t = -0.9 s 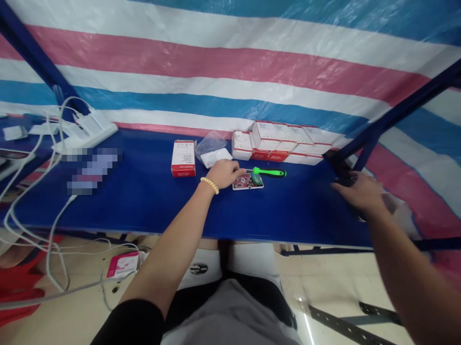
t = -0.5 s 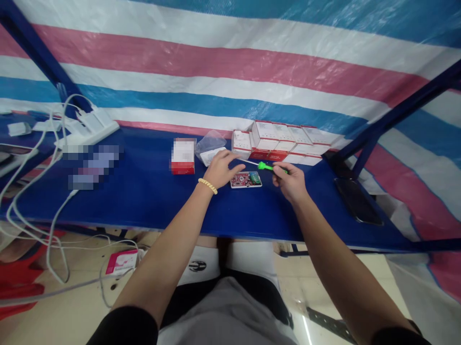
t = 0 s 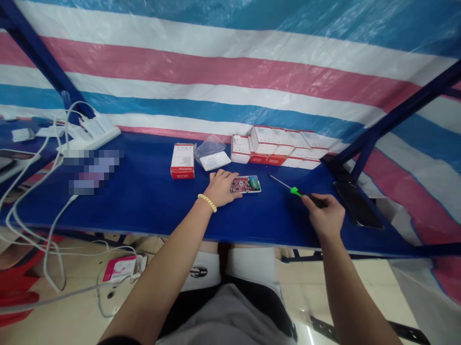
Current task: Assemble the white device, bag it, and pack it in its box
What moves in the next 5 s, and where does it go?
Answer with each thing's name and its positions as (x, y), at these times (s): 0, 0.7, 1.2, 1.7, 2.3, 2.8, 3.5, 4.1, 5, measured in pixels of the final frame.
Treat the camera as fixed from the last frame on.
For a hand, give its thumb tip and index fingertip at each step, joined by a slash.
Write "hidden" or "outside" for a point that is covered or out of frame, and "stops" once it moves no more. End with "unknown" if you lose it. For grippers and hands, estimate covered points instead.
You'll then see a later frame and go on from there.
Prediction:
white device cover: (215, 161) (215, 161) (212, 160) (250, 156) (251, 174) (249, 178) (244, 178) (243, 177) (249, 172)
left hand: (241, 194)/(239, 175) (239, 194)/(241, 180) (239, 195)/(236, 179) (237, 196)/(233, 172) (241, 194)/(230, 167) (244, 192)/(231, 166) (244, 190)/(238, 169) (241, 189)/(238, 170) (242, 179)/(237, 167)
right hand: (302, 195)/(311, 196) (295, 184)/(297, 181) (228, 167)/(222, 164) (256, 149)/(254, 156) (253, 189)/(254, 169) (253, 188)/(246, 171) (250, 195)/(243, 171) (247, 195)/(243, 171) (250, 184)/(251, 169)

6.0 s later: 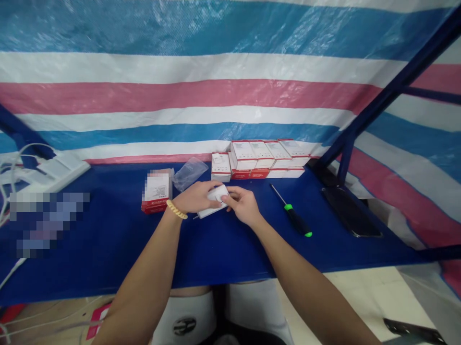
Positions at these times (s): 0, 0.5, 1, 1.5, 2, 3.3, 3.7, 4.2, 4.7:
green and black screwdriver: (291, 211) (291, 211) (291, 211) (291, 211) (291, 211) (291, 211) (292, 207) (294, 202) (267, 171)
white device base with circuit board: (214, 202) (216, 200) (218, 188) (221, 188) (226, 192) (227, 191) (221, 184) (219, 184) (217, 181)
left hand: (225, 203)/(226, 187) (225, 201)/(223, 186) (220, 197)/(220, 179) (218, 192)/(221, 183) (228, 195)/(231, 186) (231, 195)/(230, 183) (222, 186)/(221, 172) (222, 186)/(221, 175) (216, 185)/(217, 176)
right hand: (221, 196)/(221, 189) (257, 186)/(253, 182) (253, 184)/(248, 181) (242, 183)/(239, 185) (235, 189)/(235, 189) (232, 185)/(238, 184) (245, 172)/(249, 175) (302, 209)/(306, 205) (299, 154)/(285, 164)

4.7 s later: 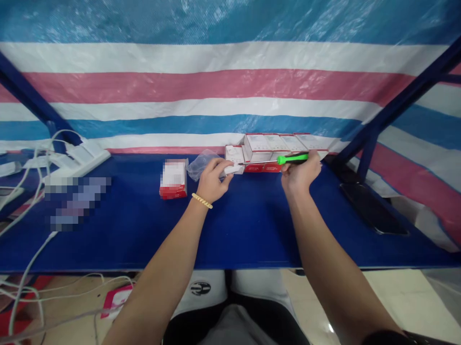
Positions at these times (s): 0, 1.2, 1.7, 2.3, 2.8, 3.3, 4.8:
green and black screwdriver: (284, 160) (285, 163) (281, 165) (276, 167) (276, 169) (274, 169) (272, 175)
white device base with circuit board: (232, 170) (232, 171) (231, 172) (227, 176) stops
left hand: (231, 173)/(232, 164) (231, 175)/(234, 163) (227, 175)/(232, 165) (225, 179)/(233, 171) (225, 181)/(233, 174) (223, 181)/(232, 173) (222, 182)/(229, 173)
right hand: (319, 143)/(303, 154) (320, 146)/(309, 155) (298, 148)/(303, 157) (290, 155)/(293, 161) (295, 155)/(293, 164) (294, 158)/(289, 164) (291, 159)/(284, 176)

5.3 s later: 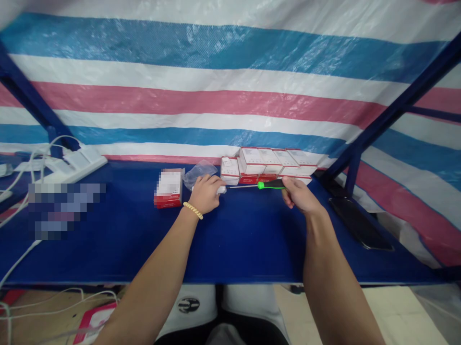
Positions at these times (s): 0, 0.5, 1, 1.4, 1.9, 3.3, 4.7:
green and black screwdriver: (264, 185) (265, 186) (269, 186) (250, 190) (244, 192) hidden (237, 187)
white device base with circuit board: (220, 190) (221, 190) (228, 196) (226, 191) (227, 190) (235, 191) (231, 202)
left hand: (216, 193)/(225, 185) (217, 193)/(226, 186) (225, 202)/(233, 190) (230, 180)/(227, 179) (229, 190)/(233, 179) (232, 179)/(228, 167) (211, 170)/(211, 173)
right hand: (281, 174)/(287, 195) (279, 174)/(281, 189) (284, 175)/(283, 182) (260, 194)/(263, 186) (248, 193)/(249, 188) (234, 203)/(237, 185) (231, 214)/(230, 192)

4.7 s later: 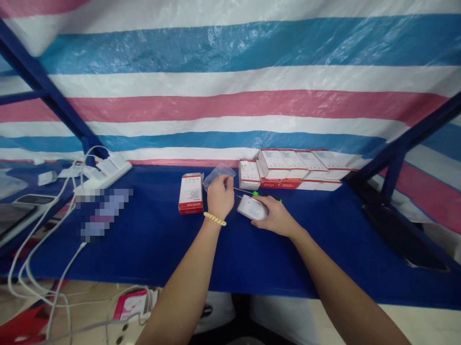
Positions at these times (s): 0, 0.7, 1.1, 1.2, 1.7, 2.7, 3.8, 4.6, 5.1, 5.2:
white device base with circuit board: (252, 208) (253, 207) (252, 208) (253, 210) (250, 207) (254, 206) (252, 195) (250, 193) (245, 188) (244, 188)
clear plastic bag: (218, 175) (217, 175) (221, 177) (222, 180) (233, 166) (233, 179) (252, 192) (251, 197) (246, 187) (246, 186)
left hand: (232, 177)/(231, 179) (232, 192)/(237, 185) (226, 195)/(220, 186) (224, 194)/(222, 191) (226, 180)/(233, 175) (233, 181)/(219, 175) (253, 206)/(250, 180) (252, 209)/(248, 187) (253, 202)/(247, 183) (252, 197)/(246, 183)
right hand: (252, 221)/(250, 197) (267, 202)/(264, 199) (255, 217)/(254, 201) (256, 219)/(256, 204) (251, 220)/(252, 197) (255, 219)/(261, 198) (247, 208)/(249, 192) (254, 200)/(251, 186) (251, 205)/(251, 191) (252, 205)/(252, 195)

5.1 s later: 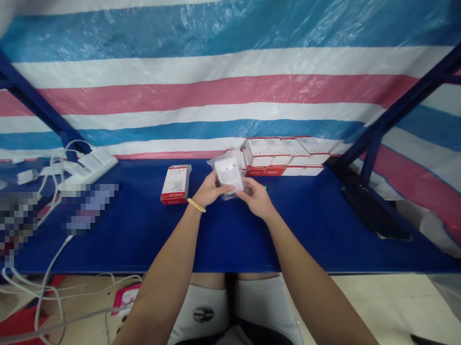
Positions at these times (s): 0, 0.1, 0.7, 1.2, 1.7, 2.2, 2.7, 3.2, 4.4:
white device base with circuit board: (229, 175) (229, 175) (223, 172) (221, 194) (225, 194) (230, 192) (230, 194) (229, 203) (250, 176)
clear plastic bag: (229, 173) (229, 173) (226, 175) (221, 196) (225, 194) (230, 192) (230, 194) (229, 206) (249, 179)
red and white product box: (176, 184) (176, 184) (176, 184) (176, 184) (176, 184) (176, 184) (176, 184) (176, 184) (206, 186)
left hand: (236, 188)/(232, 171) (235, 183)/(230, 170) (229, 174)/(228, 169) (222, 192)/(212, 189) (217, 204)/(219, 203) (218, 190)/(220, 192) (220, 195)/(221, 199) (219, 204)/(218, 209) (215, 194)/(230, 170)
right hand: (235, 191)/(236, 179) (236, 191)/(237, 182) (241, 193)/(240, 173) (229, 205)/(223, 206) (233, 200)/(229, 202) (240, 192)/(236, 196) (240, 198)/(241, 203) (221, 215)/(224, 184) (241, 178)/(266, 160)

